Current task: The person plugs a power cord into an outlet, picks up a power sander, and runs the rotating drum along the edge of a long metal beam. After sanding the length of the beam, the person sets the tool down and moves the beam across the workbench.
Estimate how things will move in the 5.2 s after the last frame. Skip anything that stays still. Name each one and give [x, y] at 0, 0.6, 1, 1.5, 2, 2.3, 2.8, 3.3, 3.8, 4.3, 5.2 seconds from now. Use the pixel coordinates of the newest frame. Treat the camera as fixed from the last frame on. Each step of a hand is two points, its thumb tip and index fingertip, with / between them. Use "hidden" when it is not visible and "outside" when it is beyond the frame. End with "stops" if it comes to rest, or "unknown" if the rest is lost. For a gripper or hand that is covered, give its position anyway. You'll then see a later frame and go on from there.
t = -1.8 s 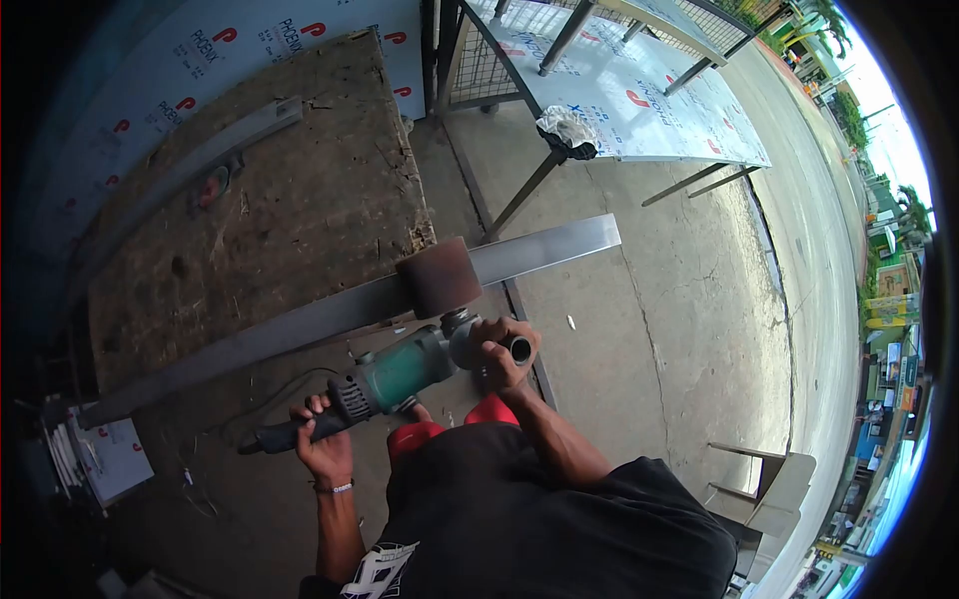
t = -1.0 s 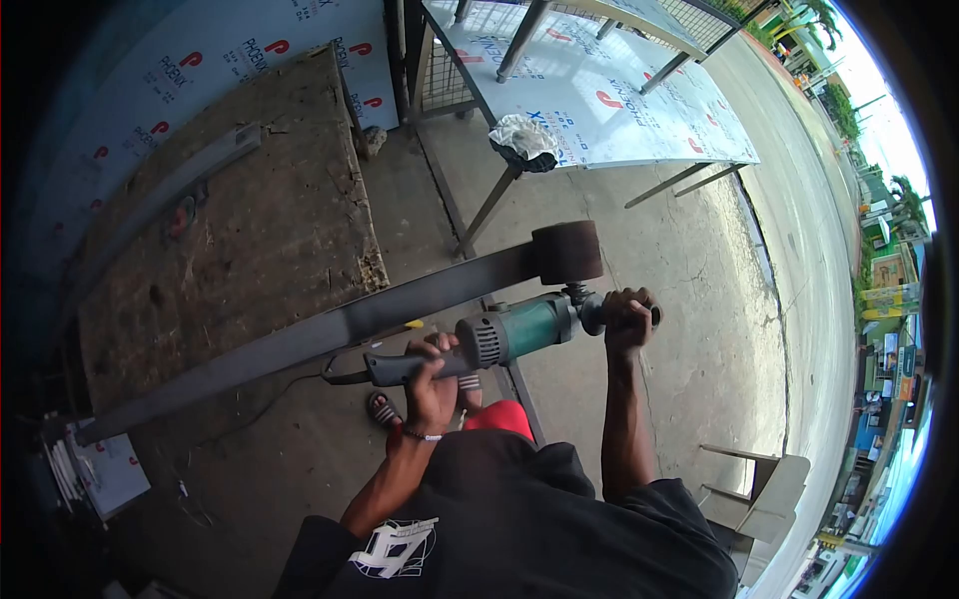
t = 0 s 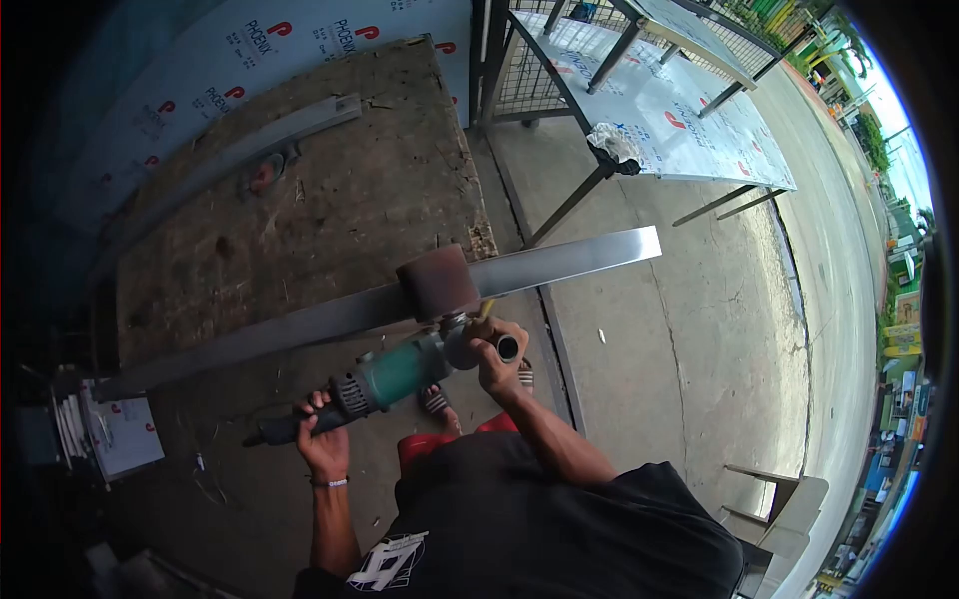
green power drum sander: [402, 371] [573, 313] [422, 358] [281, 391] [385, 365] [267, 391] [204, 410] [314, 387] [183, 406] [201, 402] [178, 416]
left hand: [314, 416]/[308, 407] [493, 334]/[487, 323] [347, 385]/[342, 375] [226, 414]/[224, 408] [320, 378]/[317, 368] [225, 411]/[224, 406] [174, 424]/[173, 419] [263, 396]/[258, 386] [163, 419]/[161, 414] [174, 412]/[172, 405] [153, 427]/[153, 421]
right hand: [476, 334]/[483, 343] [667, 284]/[667, 298] [515, 322]/[525, 339] [337, 363]/[353, 373] [488, 332]/[495, 350] [319, 364]/[327, 378] [235, 389]/[246, 401] [413, 352]/[415, 370] [210, 382]/[219, 397] [240, 379]/[247, 396] [197, 402]/[206, 412]

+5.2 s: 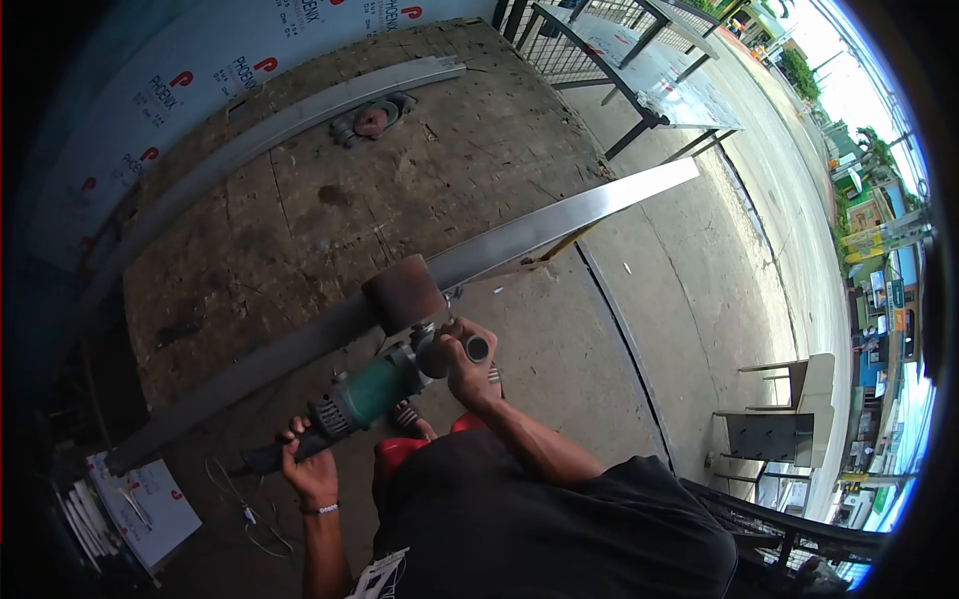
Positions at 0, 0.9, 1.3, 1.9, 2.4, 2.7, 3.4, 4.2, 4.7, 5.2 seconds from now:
green power drum sander: [375, 388] [624, 236] [479, 332] [403, 368] [650, 226] [640, 230] [537, 297] [647, 228] [587, 270] [698, 203]
left hand: [295, 441]/[291, 433] [575, 259]/[567, 250] [394, 383]/[388, 374] [322, 427]/[318, 418] [608, 247]/[601, 237] [591, 253]/[584, 246] [449, 359]/[442, 353] [593, 255]/[587, 251] [510, 328]/[503, 325] [663, 218]/[658, 213]
right hand: [445, 332]/[453, 346] [687, 199]/[687, 212] [561, 290]/[565, 304] [484, 312]/[490, 327] [702, 200]/[700, 211] [693, 200]/[693, 212] [594, 244]/[597, 255] [689, 200]/[692, 209] [630, 230]/[633, 239] [728, 184]/[731, 194]

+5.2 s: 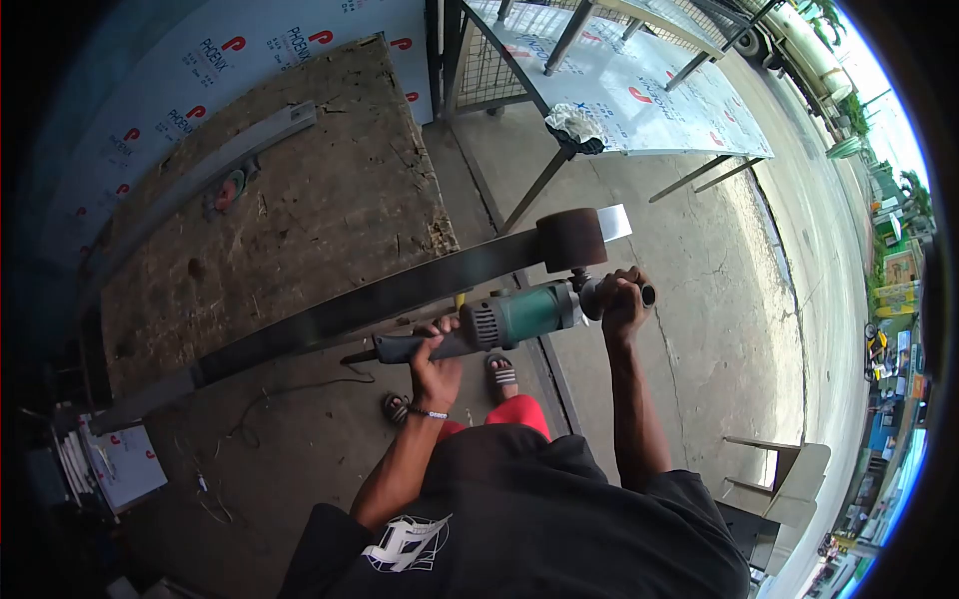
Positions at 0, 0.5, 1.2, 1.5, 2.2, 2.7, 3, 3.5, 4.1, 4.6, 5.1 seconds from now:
green power drum sander: [527, 313] [401, 366] [550, 304] [570, 295] [402, 377] [603, 278] [483, 336] [290, 420] [429, 346] [207, 431] [219, 431]
left hand: [440, 339]/[433, 330] [315, 398]/[314, 391] [464, 332]/[457, 322] [484, 325]/[478, 316] [325, 421]/[320, 414] [536, 302]/[528, 296] [403, 364]/[397, 357] [238, 453]/[235, 446] [355, 368]/[352, 361] [180, 450]/[178, 447] [190, 443]/[189, 437]
right hand: [623, 275]/[629, 291] [469, 325]/[478, 338] [640, 270]/[643, 283] [654, 258]/[656, 272] [480, 335]/[491, 341] [688, 242]/[688, 253] [587, 294]/[590, 304] [346, 384]/[359, 389] [540, 291]/[544, 303] [231, 400]/[244, 407] [251, 401]/[263, 411]

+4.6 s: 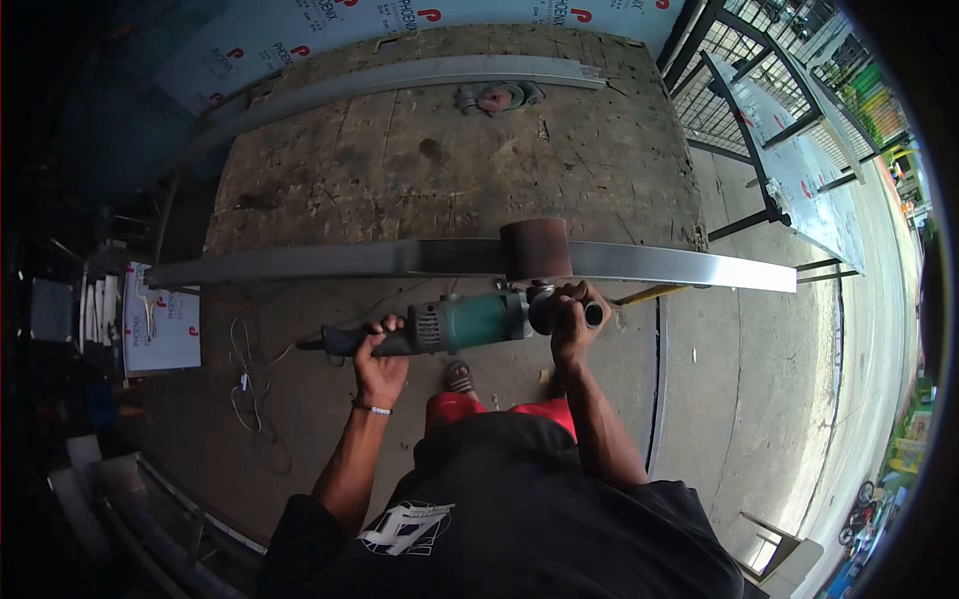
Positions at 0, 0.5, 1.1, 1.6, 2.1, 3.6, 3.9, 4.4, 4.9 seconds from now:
green power drum sander: [479, 319] [498, 324] [442, 314] [259, 307] [389, 313] [336, 307] [260, 310] [257, 310] [406, 305]
left hand: [381, 333]/[378, 328] [407, 328]/[406, 321] [363, 315]/[363, 309] [216, 313]/[216, 309] [327, 305]/[328, 299] [288, 301]/[288, 294] [225, 309]/[224, 303] [219, 304]/[220, 299] [338, 284]/[338, 279]
right hand: [569, 291]/[570, 305] [598, 300]/[599, 317] [540, 293]/[541, 307] [307, 273]/[316, 287] [490, 290]/[485, 308] [428, 285]/[416, 300] [291, 286]/[295, 296] [285, 290]/[296, 301] [495, 282]/[486, 299]

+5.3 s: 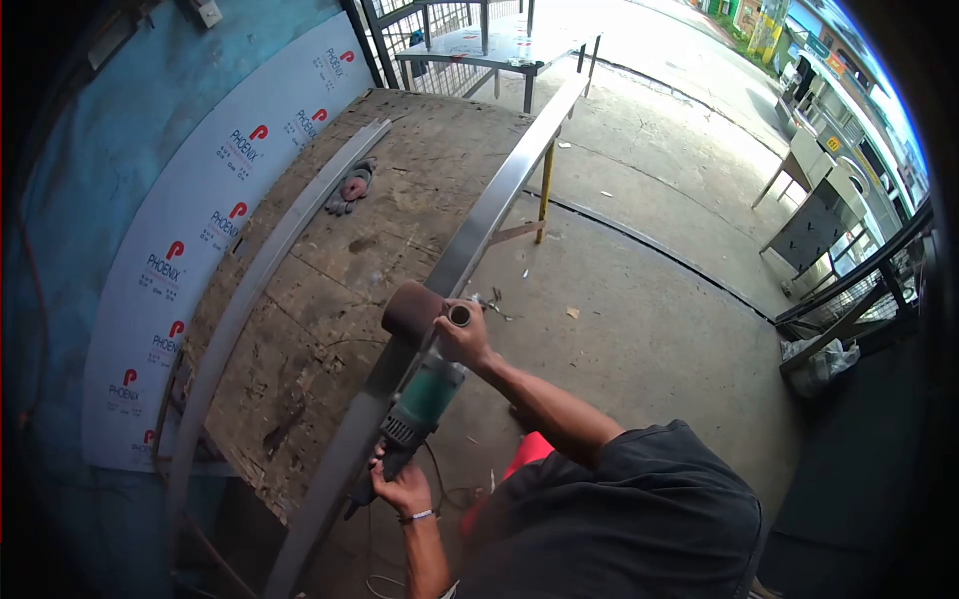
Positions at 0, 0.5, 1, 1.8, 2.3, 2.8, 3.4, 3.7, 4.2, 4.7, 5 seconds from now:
green power drum sander: [429, 392] [368, 500] [418, 387] [332, 571] [375, 474] [323, 568] [331, 548] [362, 486] [319, 572] outside [330, 555]
left hand: [379, 460]/[374, 456] [337, 554]/[332, 551] [382, 448]/[377, 447] outside [344, 516]/[341, 515] [312, 597]/[308, 595] [314, 578]/[311, 577] [336, 523]/[332, 521] [309, 597]/[305, 595] outside [313, 580]/[311, 577]
right hand: [437, 314]/[450, 321] [375, 442]/[389, 442] [431, 292]/[443, 305] [318, 530]/[330, 530] [383, 392]/[397, 404] [306, 530]/[320, 529] [317, 493]/[329, 501] [365, 409]/[375, 422] [306, 525]/[319, 535] [284, 565]/[297, 571] [326, 505]/[335, 514]

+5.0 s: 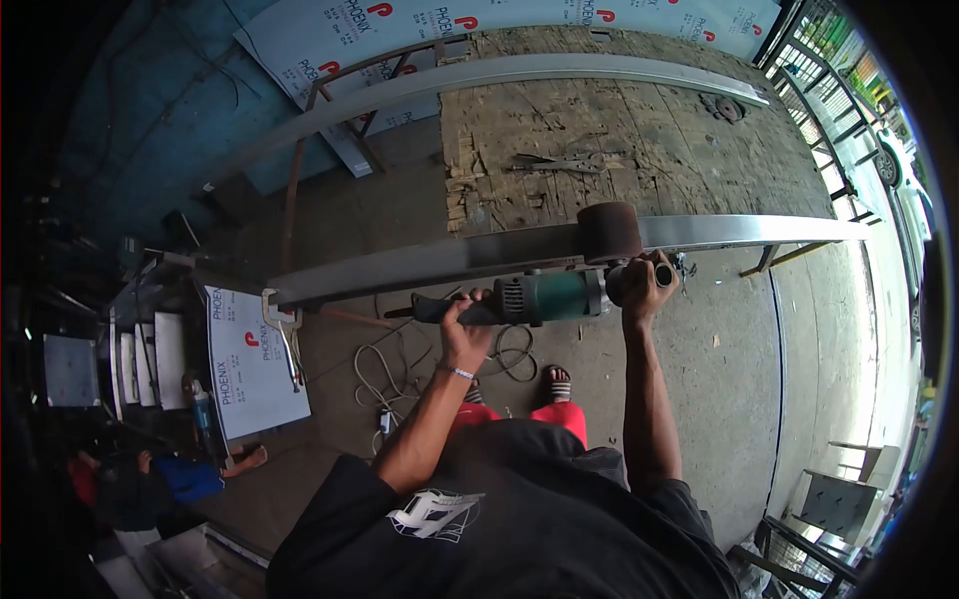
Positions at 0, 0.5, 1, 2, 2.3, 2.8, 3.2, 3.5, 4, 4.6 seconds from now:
green power drum sander: [557, 295] [502, 305] [371, 320] [401, 316] [350, 320] [584, 285] [582, 285] [448, 303] [460, 297] [692, 265]
left hand: [466, 300]/[465, 295] [419, 314]/[419, 309] [308, 333]/[308, 329] [326, 332]/[323, 328] [279, 337]/[277, 335] [494, 285]/[490, 279] [489, 287]/[485, 281] [361, 316]/[361, 312] [372, 308]/[370, 304] [616, 267]/[613, 263]
right hand: [645, 254]/[642, 269] [591, 261]/[590, 278] [427, 277]/[434, 289] [465, 264]/[470, 276] [397, 270]/[410, 283] [674, 242]/[673, 261] [667, 246]/[666, 265] [522, 257]/[528, 271] [545, 254]/[545, 270] [759, 233]/[758, 248]

